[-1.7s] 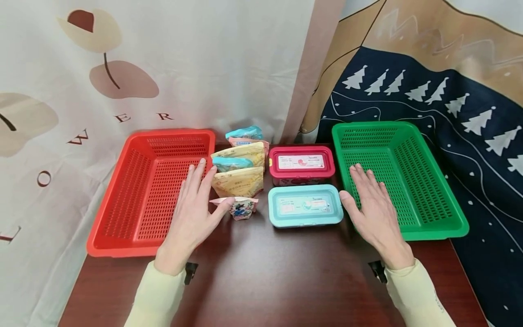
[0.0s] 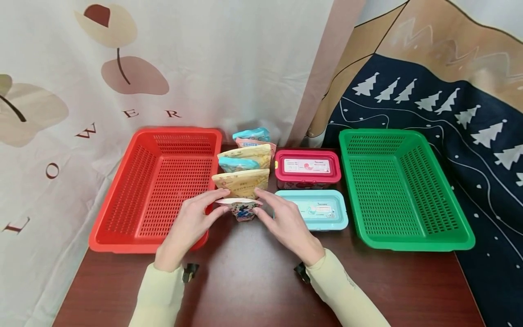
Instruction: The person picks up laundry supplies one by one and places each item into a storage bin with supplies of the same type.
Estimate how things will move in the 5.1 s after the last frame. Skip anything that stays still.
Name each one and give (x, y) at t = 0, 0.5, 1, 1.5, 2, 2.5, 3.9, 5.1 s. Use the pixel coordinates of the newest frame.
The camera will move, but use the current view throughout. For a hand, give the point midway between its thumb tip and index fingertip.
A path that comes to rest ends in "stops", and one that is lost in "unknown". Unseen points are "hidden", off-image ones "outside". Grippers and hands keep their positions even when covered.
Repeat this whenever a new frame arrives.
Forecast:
pink cartoon-print pouch: (243, 210) (242, 210) (242, 210) (243, 213) (243, 213) (242, 206) (191, 181) (179, 154)
left hand: (222, 202) (222, 202) (220, 203) (221, 201) (220, 201) (217, 194) (156, 160) (145, 140)
right hand: (247, 201) (247, 200) (247, 203) (247, 202) (248, 201) (248, 195) (193, 163) (171, 140)

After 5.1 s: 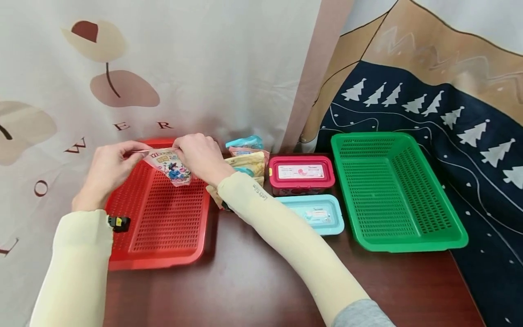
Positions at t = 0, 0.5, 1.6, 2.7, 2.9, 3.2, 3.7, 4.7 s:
yellow pouch: (214, 193) (214, 193) (214, 193) (214, 193) (214, 193) (214, 193) (214, 193) (237, 198)
left hand: (137, 151) (147, 156) (159, 158) (204, 184) (207, 187) (210, 189) stops
right hand: (164, 151) (175, 155) (179, 150) (255, 175) (260, 179) (262, 181) (253, 178) (248, 183)

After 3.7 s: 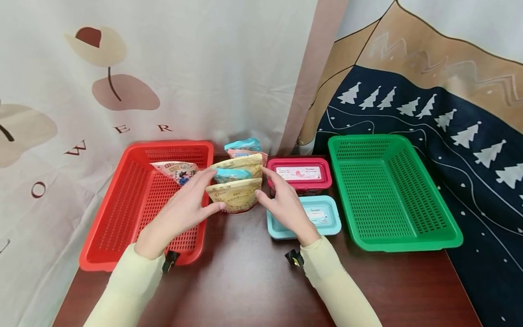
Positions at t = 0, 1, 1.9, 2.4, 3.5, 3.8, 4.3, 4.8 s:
yellow pouch: (236, 196) (235, 197) (236, 201) (235, 200) (220, 193) (210, 191) (181, 189) (159, 188)
left hand: (212, 188) (212, 191) (209, 193) (209, 193) (188, 182) (175, 180) (142, 180) (115, 178)
right hand: (251, 180) (246, 185) (245, 186) (246, 185) (235, 179) (225, 177) (195, 175) (166, 176)

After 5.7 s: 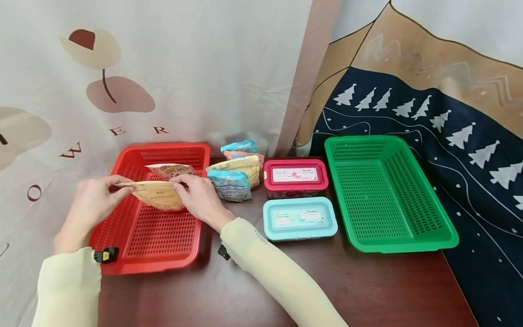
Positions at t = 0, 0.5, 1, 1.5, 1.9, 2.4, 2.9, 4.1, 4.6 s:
left hand: (124, 187) (129, 188) (134, 190) (128, 183) (133, 181) (174, 186) (210, 187) (216, 175) (211, 175)
right hand: (162, 183) (165, 184) (164, 187) (173, 191) (188, 190) (220, 189) (242, 184) (230, 172) (231, 175)

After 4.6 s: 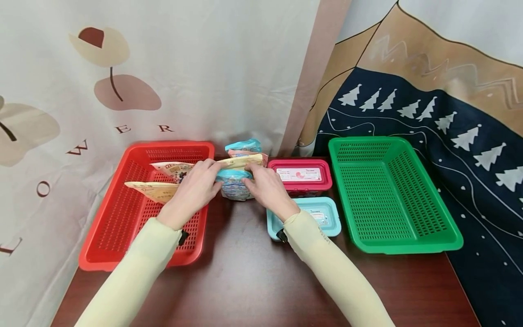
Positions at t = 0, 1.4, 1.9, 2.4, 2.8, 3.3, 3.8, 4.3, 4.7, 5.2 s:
light blue pouch: (235, 185) (235, 196) (233, 198) (228, 199) (214, 199) (191, 204) (172, 205) (154, 208) (156, 209) (161, 210)
left hand: (216, 174) (214, 186) (211, 189) (204, 193) (191, 194) (164, 198) (145, 200) (125, 201) (129, 202) (135, 201)
right hand: (235, 174) (235, 184) (234, 187) (229, 187) (215, 187) (189, 192) (170, 194) (150, 197) (152, 199) (158, 201)

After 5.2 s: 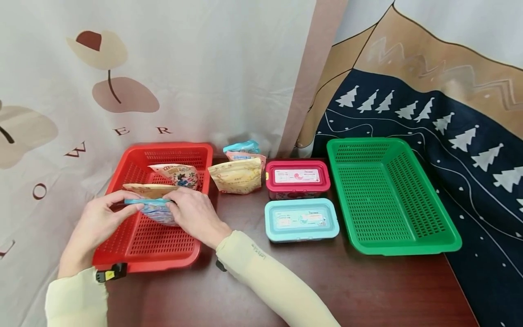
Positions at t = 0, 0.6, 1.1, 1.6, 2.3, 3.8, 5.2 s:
left hand: (133, 203) (134, 205) (135, 207) (126, 198) (135, 189) (222, 178) (220, 167)
right hand: (156, 203) (157, 205) (157, 205) (167, 205) (203, 197) (263, 175) (240, 166)

